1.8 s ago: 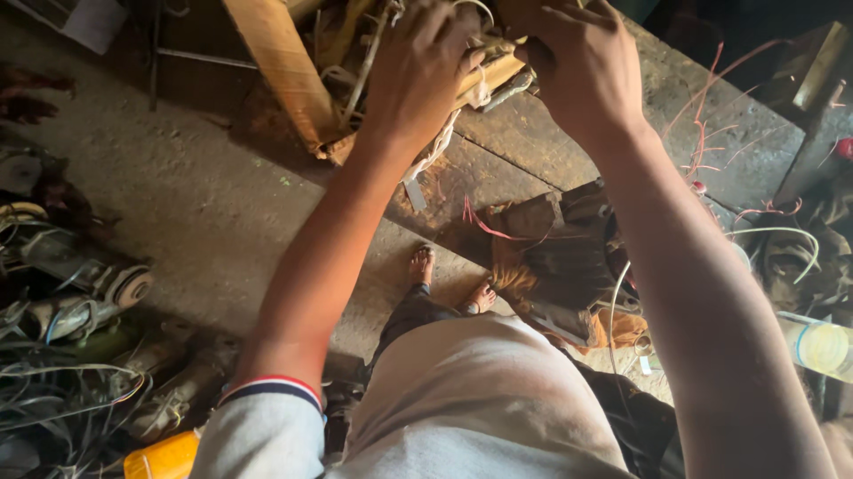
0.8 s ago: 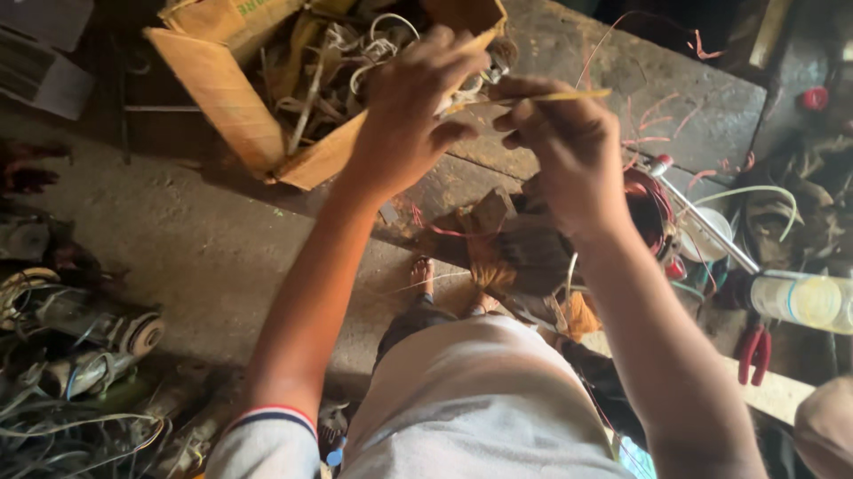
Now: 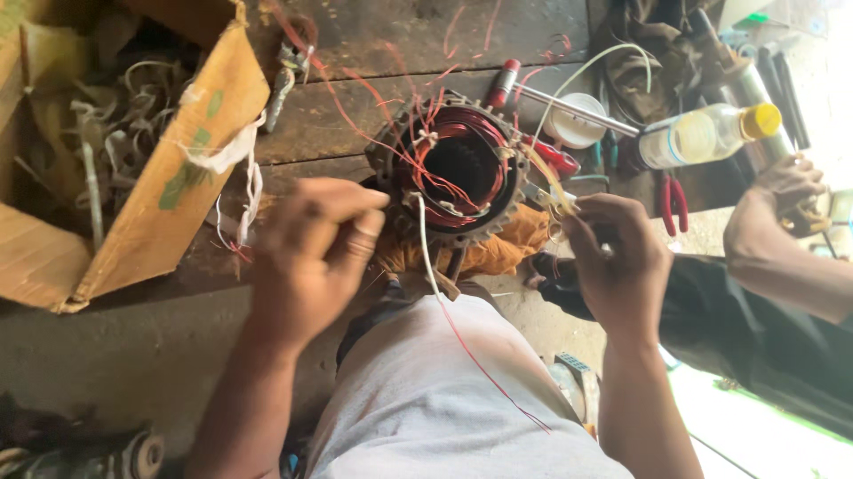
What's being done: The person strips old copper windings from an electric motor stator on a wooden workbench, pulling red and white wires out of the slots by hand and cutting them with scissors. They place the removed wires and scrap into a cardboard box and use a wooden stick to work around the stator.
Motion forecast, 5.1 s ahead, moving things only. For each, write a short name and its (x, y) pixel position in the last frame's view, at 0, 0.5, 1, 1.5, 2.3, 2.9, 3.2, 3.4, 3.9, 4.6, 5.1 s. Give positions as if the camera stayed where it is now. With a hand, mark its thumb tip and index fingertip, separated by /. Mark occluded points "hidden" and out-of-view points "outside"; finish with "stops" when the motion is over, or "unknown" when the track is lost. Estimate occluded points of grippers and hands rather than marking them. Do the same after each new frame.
brass-handled scissors: hidden (585, 186) (585, 186) (667, 215) (613, 181) (701, 238) stops
thin yellow insulation sleeve: (549, 180) (580, 189) (613, 198) (565, 150) (589, 220) (693, 151) (762, 182) (790, 210) (819, 206) (766, 224) (698, 167)
left hand: (374, 208)/(369, 195) (545, 264)/(559, 248) (658, 193)/(660, 189) (626, 153)/(623, 158) (693, 245)/(684, 247) (576, 164)/(586, 146) (696, 207)/(710, 193) (736, 217)/(774, 195) (766, 240)/(821, 209) (741, 230)/(789, 208) (672, 192)/(665, 172)
right hand: (572, 222)/(580, 204) (555, 273)/(573, 256) (573, 233)/(574, 210) (595, 240)/(579, 226) (604, 235)/(586, 212) (761, 194)/(726, 195) (848, 212)/(823, 198) outside outside (826, 227)/outside (749, 199)/(771, 188)

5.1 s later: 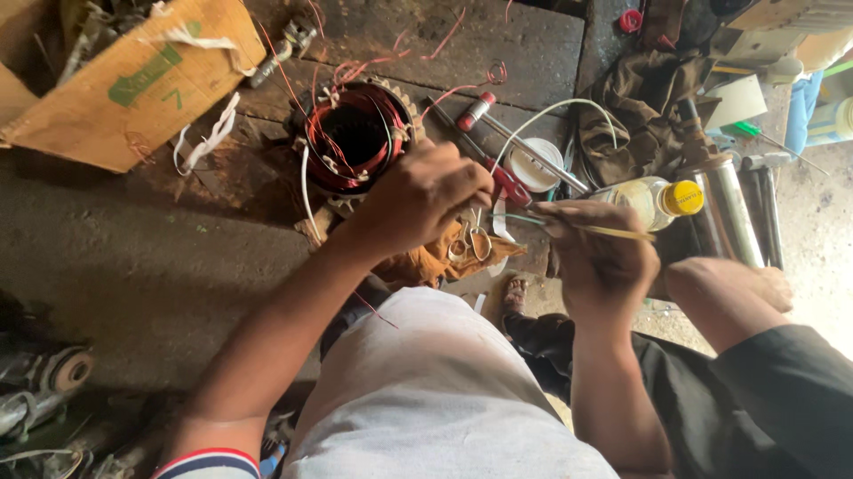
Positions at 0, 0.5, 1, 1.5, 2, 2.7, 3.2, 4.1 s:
open cardboard box: (113, 73) (113, 73) (113, 73) (113, 73) (113, 73) (113, 73) (113, 73) (76, 59)
brass-handled scissors: (469, 233) (469, 233) (469, 233) (469, 233) (469, 233) (469, 233) (448, 207) hidden
thin yellow insulation sleeve: (606, 232) (580, 183) (548, 177) (530, 175) (467, 204) (438, 168) (421, 146) (421, 146)
left hand: (499, 206)/(496, 186) (494, 190)/(495, 172) (487, 189)/(485, 167) (471, 178)/(467, 168) (487, 244)/(495, 224) (412, 177)/(414, 161) (223, 203)/(211, 192) (79, 193)/(79, 171)
right hand: (552, 226)/(566, 217) (541, 193)/(557, 184) (521, 182)/(531, 176) (497, 170)/(501, 173) (525, 248)/(526, 245) (527, 253)/(538, 252) (451, 245)/(467, 237) (394, 223)/(412, 204)

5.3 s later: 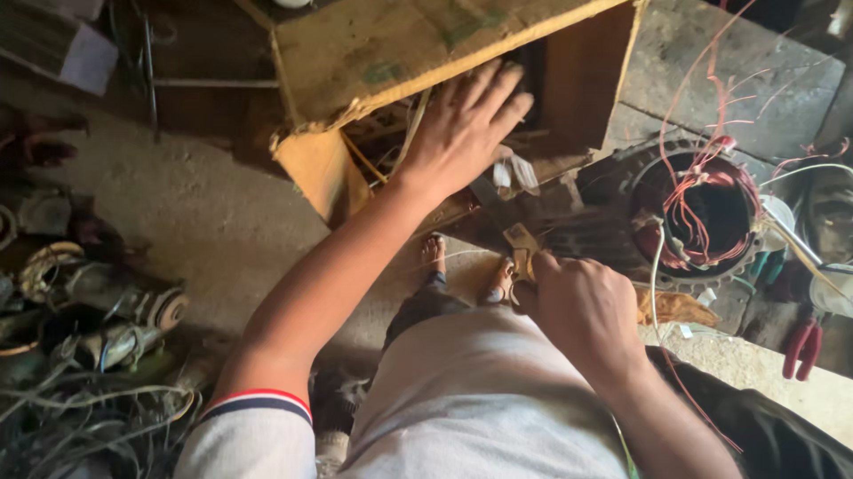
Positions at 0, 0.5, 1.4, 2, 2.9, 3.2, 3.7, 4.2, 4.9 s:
open cardboard box: (446, 93) (394, 104) (388, 94) (393, 94) (393, 79) stops
brass-handled scissors: (514, 233) (543, 224) (550, 195) (535, 197) (523, 196) (524, 197) (524, 194) (532, 165) (531, 170)
bunch of white tape and sleeve scraps: hidden (445, 113) (444, 96) (428, 106) (428, 106) (428, 106) (428, 106) (428, 106) (375, 70)
left hand: (504, 142)/(519, 91) (403, 137)/(409, 128) (445, 140)/(424, 69) (417, 74)/(361, 19) (383, 40)/(385, 24) (383, 58)/(389, 57) (384, 39)/(392, 29) unknown
right hand: (517, 285)/(545, 280) (531, 283)/(558, 277) (535, 255)/(559, 252) (526, 258)/(550, 251) (526, 252)/(551, 245) (527, 252)/(548, 246) (525, 251)/(550, 246) (517, 240)/(545, 233) (519, 233)/(548, 228)

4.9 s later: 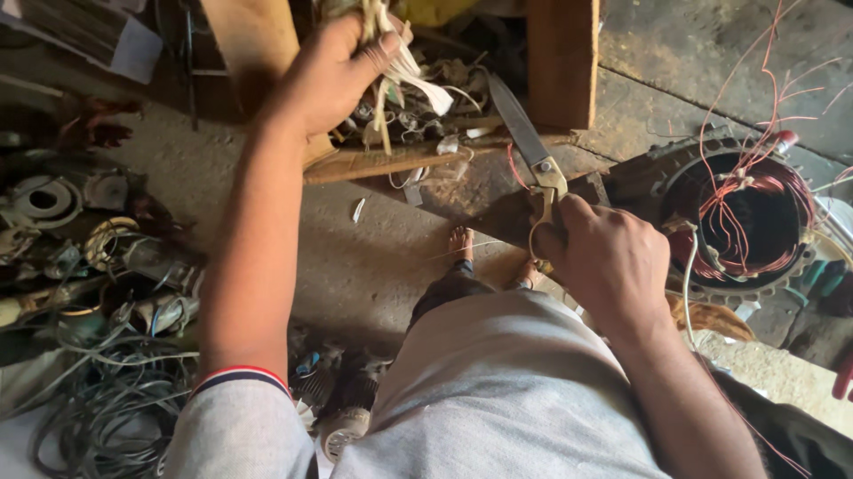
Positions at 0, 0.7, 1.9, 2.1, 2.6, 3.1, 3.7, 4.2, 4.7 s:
brass-handled scissors: (544, 170) (539, 202) (528, 180) (530, 190) (578, 242) outside (743, 287) stops
thin yellow insulation sleeve: hidden hidden hidden hidden (624, 150) hidden hidden hidden outside
bunch of white tape and sleeve scraps: (389, 60) (422, 45) (398, 43) stops
left hand: (396, 40)/(403, 33) (378, 43)/(367, 30) (493, 109)/(505, 94) (519, 105)/(533, 45) (625, 165)/(614, 153) (449, 212)/(437, 203) (519, 181)/(507, 176) outside (809, 435)/(826, 436)
right hand: (536, 232)/(568, 227) (542, 267)/(541, 249) (528, 247)/(517, 239) (518, 251)/(523, 247) (555, 307)/(579, 296) outside/(809, 471) (724, 305)/(731, 296) outside/(776, 429) outside

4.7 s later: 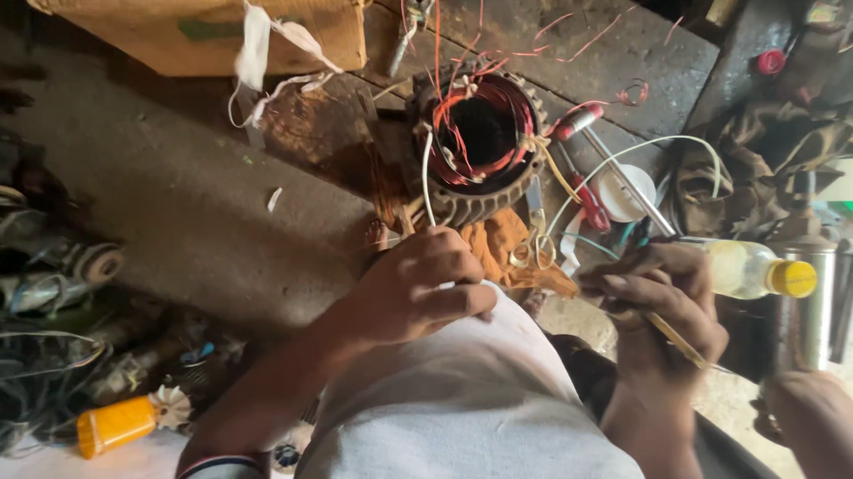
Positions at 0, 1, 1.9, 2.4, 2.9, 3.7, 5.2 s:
open cardboard box: (213, 29) (213, 29) (213, 29) (213, 29) (213, 29) outside (196, 10)
motor stator with copper windings: (477, 140) (477, 140) (477, 140) (477, 140) (477, 140) (477, 140) (435, 161)
thin yellow insulation sleeve: (677, 339) (626, 302) (440, 261) (416, 194) (413, 180) (408, 156) (408, 156)
left hand: (487, 308)/(490, 301) (520, 303)/(522, 285) (408, 192)/(431, 162) (402, 169)/(415, 156) (389, 152)/(406, 134) outside (372, 122)/(343, 123)
right hand: (613, 310)/(613, 287) (590, 317)/(609, 295) (406, 228)/(420, 215) (404, 238)/(430, 213) (415, 254)/(428, 229) (451, 255)/(464, 237) (494, 219)/(506, 204)

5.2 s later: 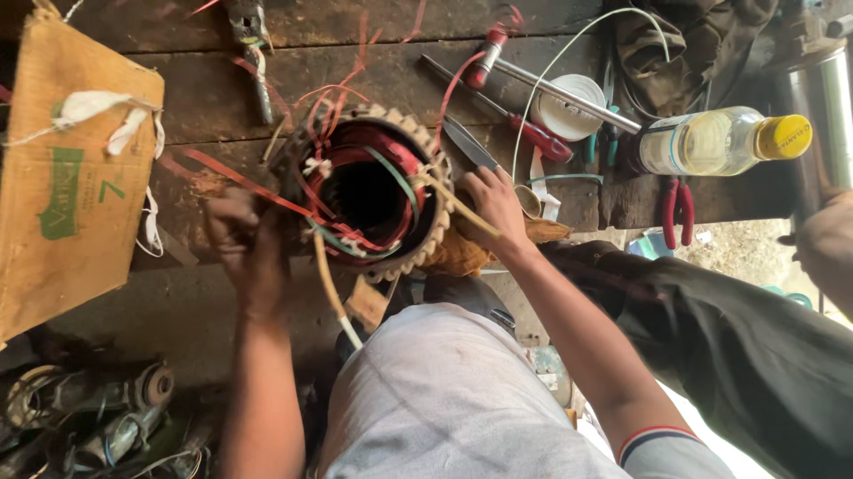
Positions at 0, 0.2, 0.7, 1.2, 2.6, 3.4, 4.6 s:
open cardboard box: (67, 173) (67, 173) (67, 173) (67, 173) (67, 173) (4, 168) (114, 152)
motor stator with copper windings: (367, 197) (361, 214) (382, 185) (380, 173) (374, 125) (372, 118) (372, 118)
orange rag: (473, 246) (461, 201) (410, 229) stops
left hand: (277, 207)/(250, 226) (268, 224)/(244, 240) (284, 209)/(262, 217) (275, 159)/(256, 158) (269, 129)/(248, 121) (5, 307)/outside (25, 335)/outside
right hand: (459, 202)/(463, 181) (457, 142)/(463, 124) (458, 64)/(434, 64) (482, 136)/(437, 101) (442, 95)/(433, 56) (441, 262)/(427, 261) (47, 206)/(2, 206)

